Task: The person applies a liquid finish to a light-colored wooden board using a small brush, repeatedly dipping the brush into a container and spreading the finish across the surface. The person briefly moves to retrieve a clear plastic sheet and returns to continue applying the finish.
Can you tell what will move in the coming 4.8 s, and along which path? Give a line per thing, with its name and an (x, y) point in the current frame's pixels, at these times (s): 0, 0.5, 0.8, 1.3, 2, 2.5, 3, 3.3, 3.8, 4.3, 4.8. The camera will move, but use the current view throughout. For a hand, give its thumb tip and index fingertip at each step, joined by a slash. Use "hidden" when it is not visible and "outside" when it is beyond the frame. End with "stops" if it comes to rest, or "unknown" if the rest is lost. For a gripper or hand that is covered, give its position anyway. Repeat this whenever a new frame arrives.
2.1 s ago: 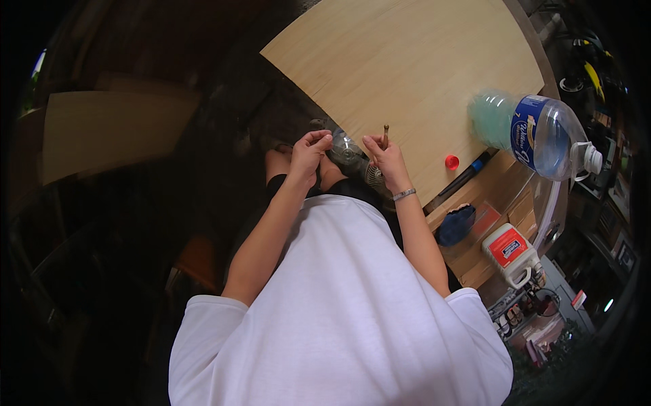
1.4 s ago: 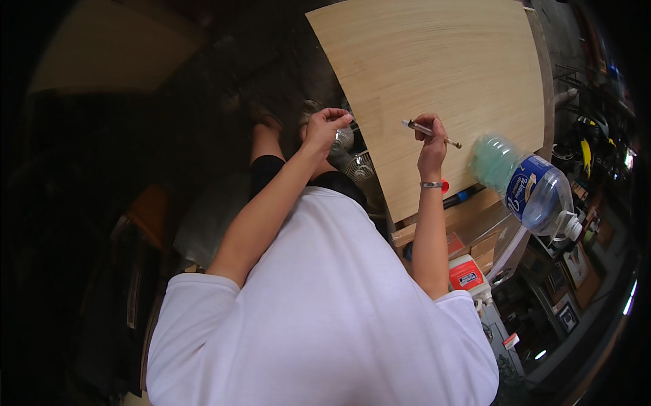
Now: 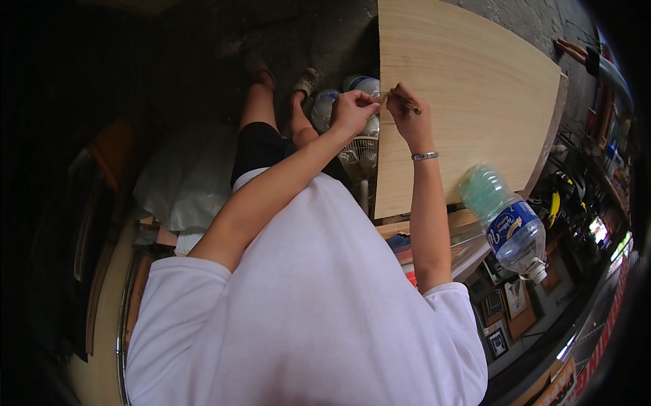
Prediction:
small thin brush-like tool: (405, 104) (414, 145) (414, 109) (412, 165) (489, 234) (507, 253) (505, 255) (503, 259) (449, 268) (396, 262) (358, 272)
small clear rectangular piece: (389, 112) (394, 110) (389, 112) (389, 113) (505, 239) (510, 245) (508, 247) (505, 247) hidden hidden hidden
left hand: (379, 106)/(374, 104) (377, 108)/(374, 105) (373, 112)/(368, 110) (372, 110)/(368, 107) (517, 235)/(514, 227) (521, 240)/(519, 235) (522, 244)/(521, 237) (520, 244)/(518, 236) (467, 183)/(459, 174) (383, 157)/(376, 153) (392, 146)/(381, 139)
right hand: (390, 98)/(397, 98) (400, 130)/(401, 131) (398, 98)/(402, 101) (402, 153)/(404, 151) (478, 235)/(475, 220) (499, 256)/(499, 242) (496, 260)/(496, 247) (495, 264)/(495, 250) (451, 261)/(452, 255) (402, 256)/(393, 246) (369, 261)/(356, 263)

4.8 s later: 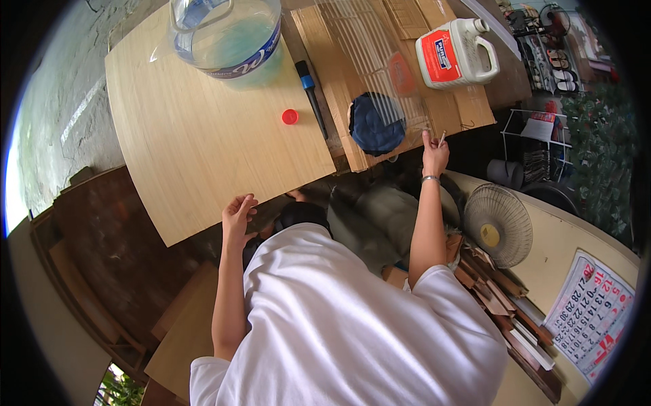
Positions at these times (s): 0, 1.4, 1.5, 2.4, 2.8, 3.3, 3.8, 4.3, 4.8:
small thin brush-like tool: (440, 142) (429, 145) (429, 144) (441, 134) (424, 110) (428, 102) (443, 96) (460, 89) (464, 85)
long clear sheet strip: (381, 71) (363, 70) (365, 71) (371, 62) (330, 76) (325, 100) (324, 101) (327, 109) (367, 90)
left hand: (250, 195)/(253, 198) (375, 87)/(366, 88) (375, 88)/(363, 88) (368, 80)/(365, 77) (345, 113)/(343, 110) (335, 138)/(333, 133) (331, 150)/(330, 145) (340, 144)/(340, 142) (381, 111)/(379, 111)
right hand: (423, 131)/(431, 143) (413, 133)/(421, 148) (415, 132)/(422, 147) (435, 126)/(438, 126) (407, 116)/(424, 106) (414, 112)/(428, 111) (428, 107)/(434, 107) (448, 90)/(446, 93) (448, 87)/(445, 90)

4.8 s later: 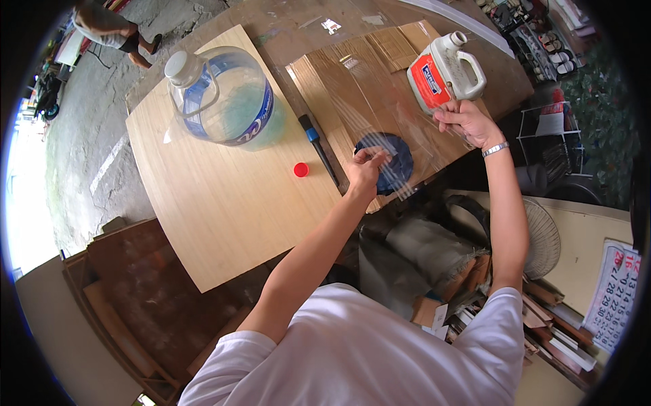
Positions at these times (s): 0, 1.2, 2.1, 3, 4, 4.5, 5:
small thin brush-like tool: (454, 108) (452, 179) (256, 263) (267, 239) (332, 153) (323, 146) (327, 143)
long clear sheet strip: (368, 132) (370, 138) (209, 248) (221, 209) (221, 199) stops
left hand: (384, 150)/(382, 151) (401, 164)/(396, 140) (215, 281)/(205, 264) (214, 268)/(210, 270) (264, 266)/(263, 268) stops
right hand: (439, 114)/(438, 117) (429, 186)/(432, 187) (249, 279)/(254, 277) (260, 252)/(266, 254) (313, 155)/(317, 155) (310, 153)/(317, 153) (312, 145)/(317, 145)

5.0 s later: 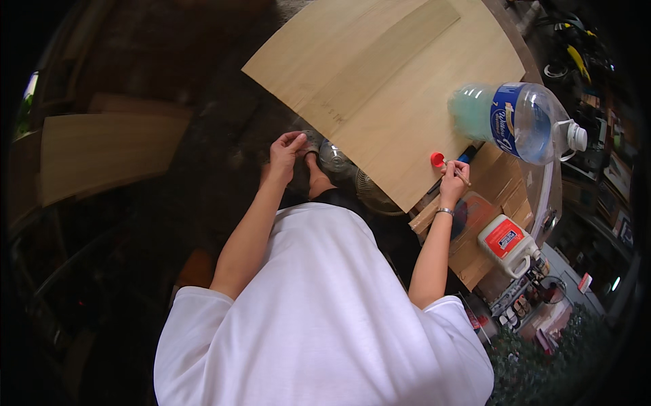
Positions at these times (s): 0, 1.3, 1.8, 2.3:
small thin brush-like tool: (457, 174) (368, 112) (322, 93) (315, 96)
long clear sheet strip: (374, 67) (371, 63) (361, 67) (363, 64)
left hand: (303, 135)/(301, 133) (311, 124)/(310, 124) (315, 119)/(315, 119) (318, 118)/(317, 120)
right hand: (452, 160)/(451, 164) (348, 111)/(350, 108) (305, 102)/(311, 98) (303, 102)/(307, 100)

